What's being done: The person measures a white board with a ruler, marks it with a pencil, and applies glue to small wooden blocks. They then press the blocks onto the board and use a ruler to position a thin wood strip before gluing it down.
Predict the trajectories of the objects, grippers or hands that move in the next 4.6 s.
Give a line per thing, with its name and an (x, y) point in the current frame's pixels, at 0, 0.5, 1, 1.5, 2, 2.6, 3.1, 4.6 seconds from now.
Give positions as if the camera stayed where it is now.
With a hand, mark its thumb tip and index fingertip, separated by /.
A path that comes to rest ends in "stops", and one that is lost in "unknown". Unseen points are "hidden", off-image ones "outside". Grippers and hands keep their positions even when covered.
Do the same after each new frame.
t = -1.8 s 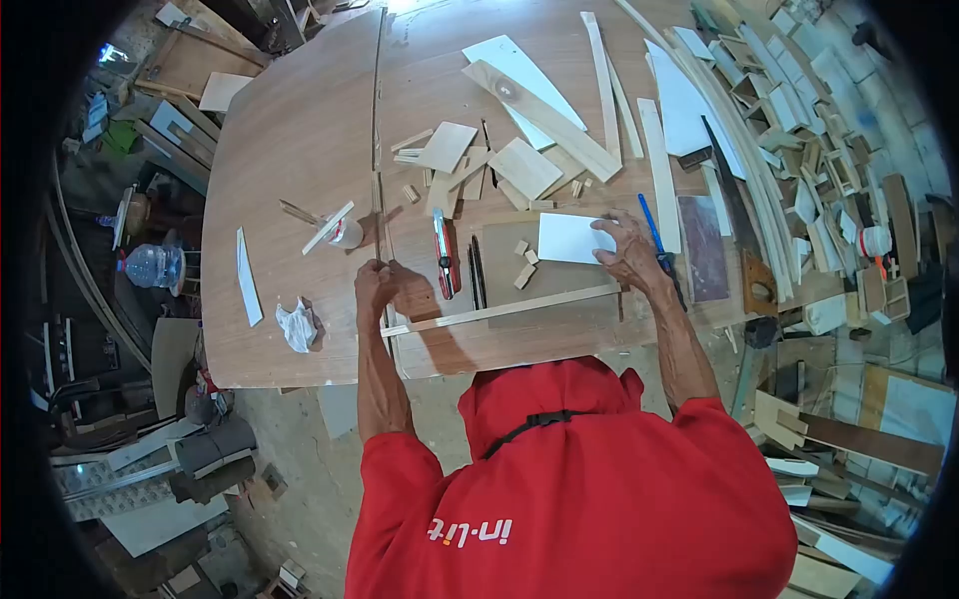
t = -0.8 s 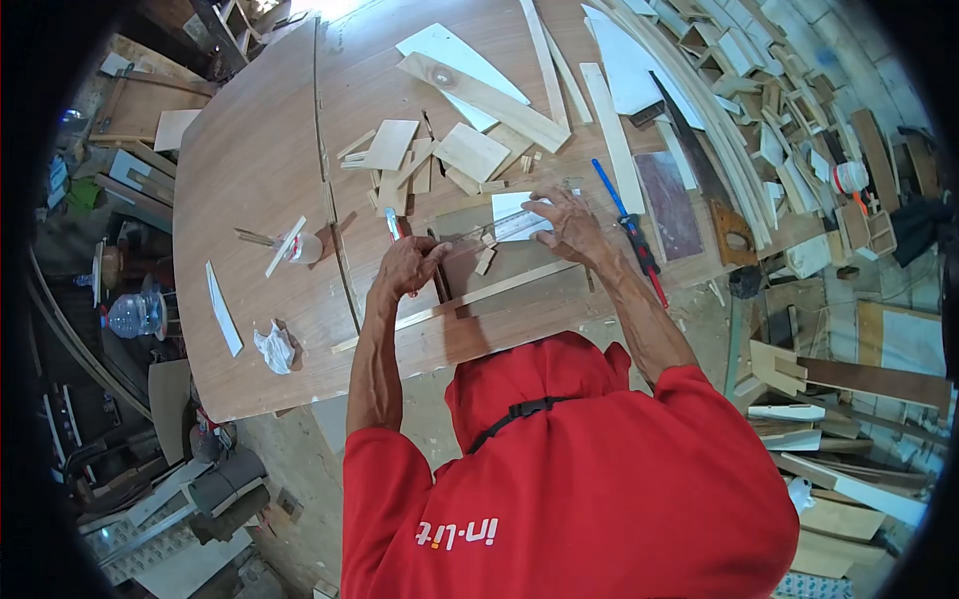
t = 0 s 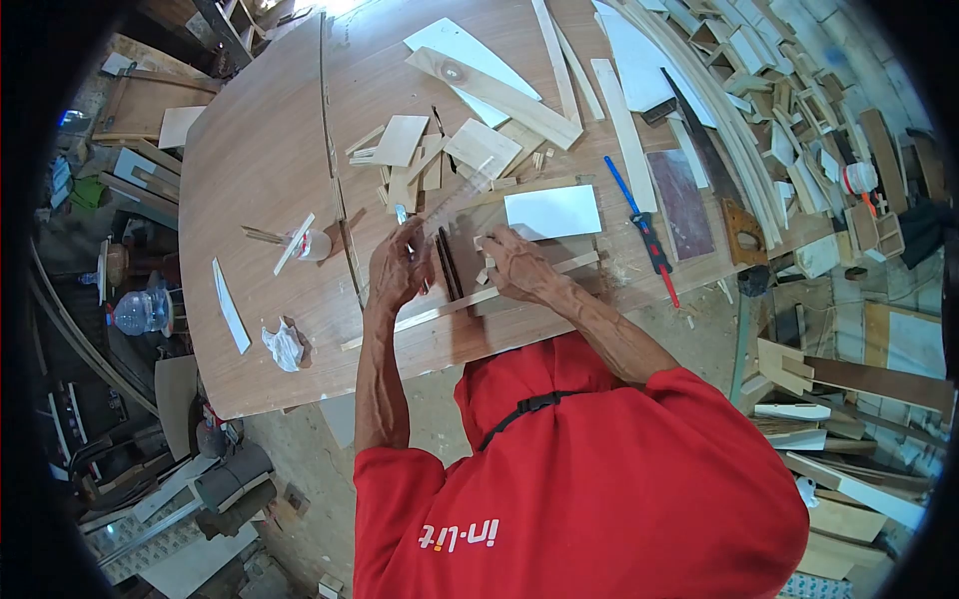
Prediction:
clear plastic ruler: (442, 213) (481, 218) (476, 214) (468, 220) (466, 221) (424, 177) (453, 197) (469, 216)
left hand: (426, 241)/(417, 222) (446, 246)/(468, 213) (454, 232)/(469, 208) (456, 233)/(480, 206) (454, 232)/(479, 208) (437, 176)/(437, 166) (441, 185)/(435, 189) (480, 224)/(487, 206)
right hand: (495, 264)/(486, 242) (552, 213)/(549, 196) (549, 214)/(547, 200) unknown

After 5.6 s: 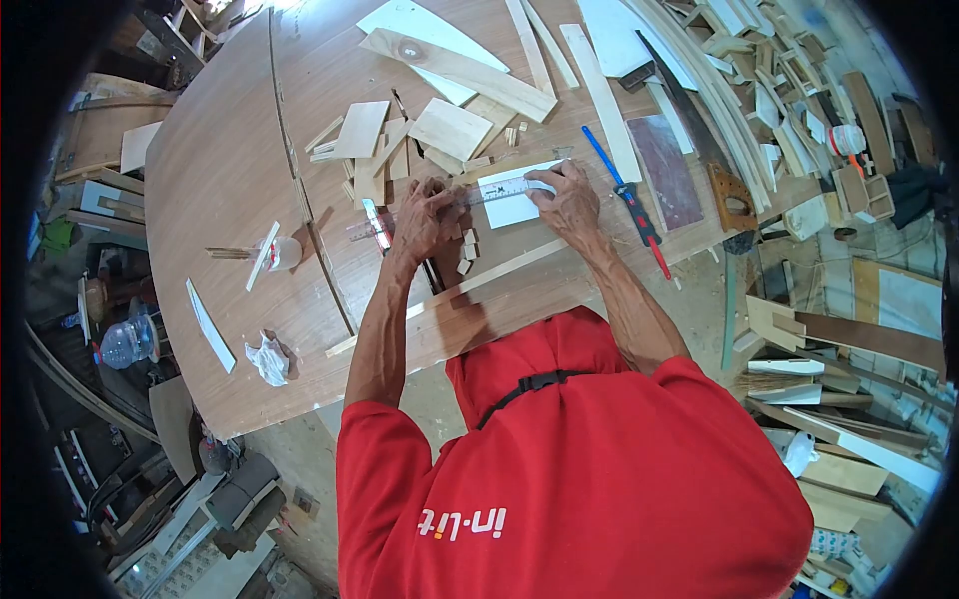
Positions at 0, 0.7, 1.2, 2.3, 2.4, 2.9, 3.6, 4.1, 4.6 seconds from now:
right hand: (530, 195)/(530, 179) (531, 194)/(531, 179) (537, 196)/(534, 173) (534, 197)/(531, 175) (533, 197)/(530, 176) (544, 192)/(544, 162) (529, 197)/(522, 181) stops

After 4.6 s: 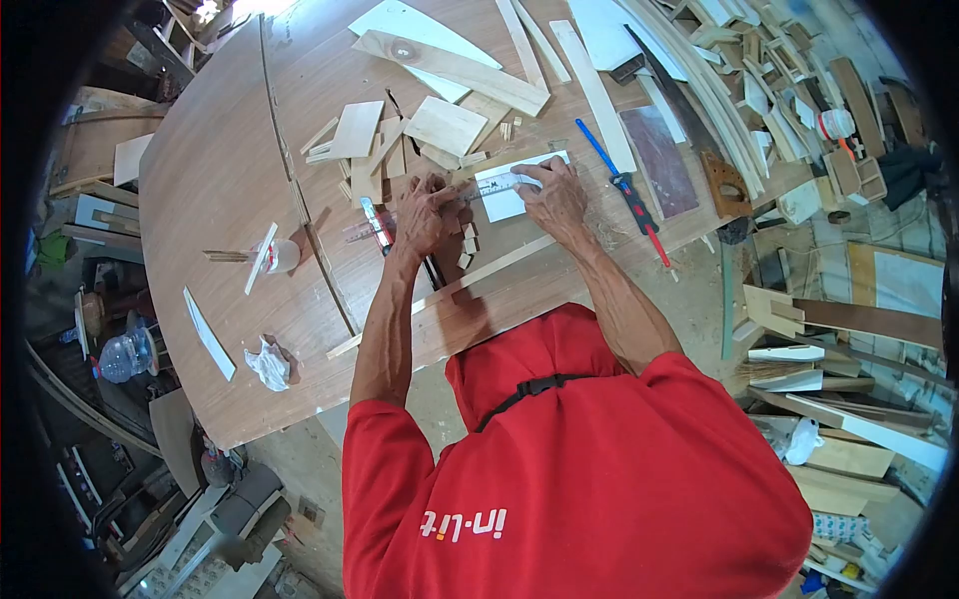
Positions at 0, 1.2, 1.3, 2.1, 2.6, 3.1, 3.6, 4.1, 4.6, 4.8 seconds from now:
left hand: (461, 208)/(466, 188) (467, 201)/(476, 183) (466, 201)/(475, 181) (468, 203)/(475, 183) (469, 200)/(470, 179) (467, 202)/(467, 181) (469, 200)/(475, 179) (463, 205)/(487, 185) stops
right hand: (516, 188)/(516, 172) (563, 192)/(569, 168) (562, 192)/(568, 168) (550, 188)/(544, 168) (535, 186)/(529, 168) (534, 186)/(528, 170) (535, 186)/(528, 167) (580, 170)/(582, 149) (593, 173)/(589, 161) (598, 170)/(595, 159)

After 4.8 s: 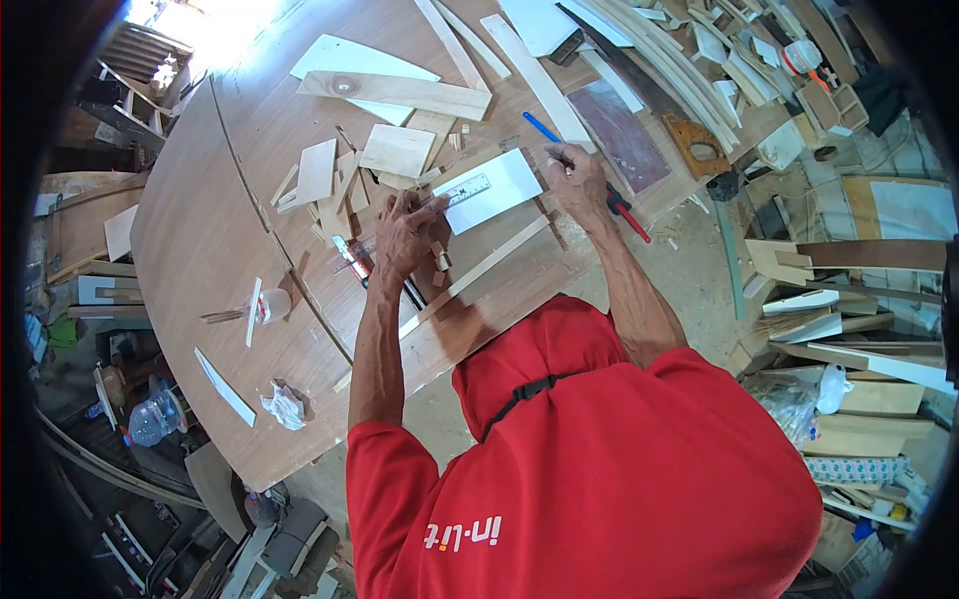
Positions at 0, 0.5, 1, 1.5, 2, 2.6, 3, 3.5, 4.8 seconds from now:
black pencil: (417, 292) (417, 292) (417, 292) (417, 292) (417, 292) (417, 292) (417, 292) (417, 292) (406, 255)
left hand: (429, 225)/(447, 201) (430, 223)/(445, 202) (428, 226)/(446, 202) (433, 221)/(445, 201) (430, 221)/(428, 197) (429, 221)/(430, 197) (429, 222)/(433, 196) (451, 219)/(444, 189) (460, 227)/(463, 204)
right hand: (552, 160)/(548, 149) (570, 157)/(564, 147) (528, 175)/(521, 168) (476, 190)/(474, 184) (476, 189)/(475, 184) (472, 189)/(476, 183) (472, 188)/(476, 182) (474, 190)/(476, 181) (412, 287)/(419, 281)

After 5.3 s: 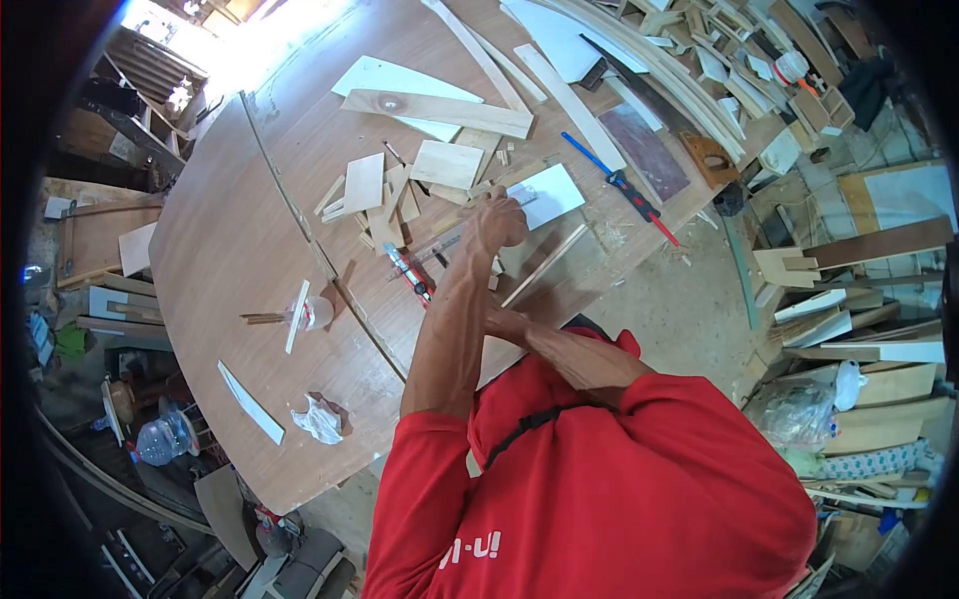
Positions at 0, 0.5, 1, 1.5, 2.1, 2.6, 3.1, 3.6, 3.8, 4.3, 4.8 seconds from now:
clear plastic ruler: (463, 232) (463, 231) (466, 232) (466, 232) (466, 230) (463, 226) (464, 238) (453, 291) (474, 286) (462, 285) (483, 258)
black pencil: (510, 262) (603, 255) (581, 187) (571, 190) (574, 189) (560, 200) (570, 199) (575, 201) (581, 199) stops
left hand: (511, 229)/(515, 227) (515, 231)/(512, 221) (517, 237)/(523, 199) (518, 238)/(524, 196) (515, 237)/(523, 198) (471, 239)/(464, 204) (479, 242)/(479, 220) (480, 256)/(470, 226) (514, 268)/(474, 248) (482, 258)/(460, 249) (501, 239)/(478, 220)
right hand: (443, 319)/(444, 306) (582, 256)/(569, 252) (554, 182)/(548, 178) (550, 186)/(545, 185) (550, 181)/(543, 176) (539, 196)/(532, 184) (545, 200)/(541, 179) (555, 210)/(548, 186) (558, 203)/(555, 181) (564, 196)/(562, 180) (568, 202)/(562, 177)

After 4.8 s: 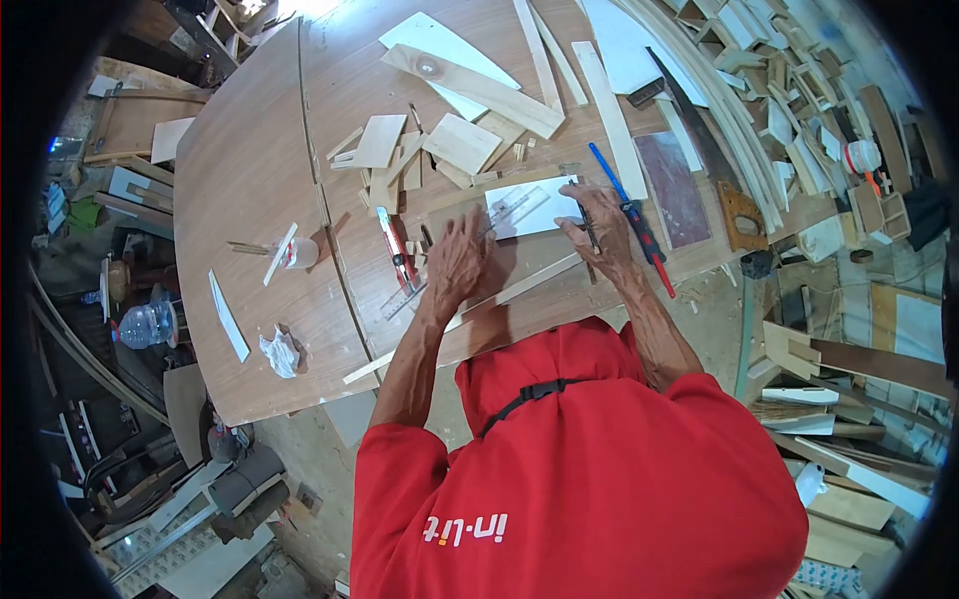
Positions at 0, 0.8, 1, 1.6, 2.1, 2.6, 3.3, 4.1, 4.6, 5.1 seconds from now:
clear plastic ruler: (465, 249) (469, 241) (463, 240) (460, 240) (459, 239) (460, 239) (461, 240) (461, 239) (472, 227) (571, 173)
black pencil: (587, 225) (571, 234) (571, 234) (567, 234) (568, 234) (568, 234) (583, 240) (578, 244) (566, 258) (620, 258)
left hand: (488, 235)/(472, 209) (492, 246)/(490, 225) (487, 246)/(486, 229) (485, 247)/(485, 228) (484, 245)/(484, 229) (484, 242)/(489, 224) (495, 246)/(511, 231) (496, 246)/(511, 231) (506, 243)/(532, 209) (529, 232)/(503, 176)
right hand: (566, 219)/(568, 191) (556, 228)/(546, 212) (556, 229)/(547, 213) (551, 230)/(544, 211) (549, 231)/(544, 213) (551, 230)/(546, 212) (566, 221)/(562, 219) (558, 228)/(557, 227) (549, 246)/(545, 222) (610, 242)/(623, 223)

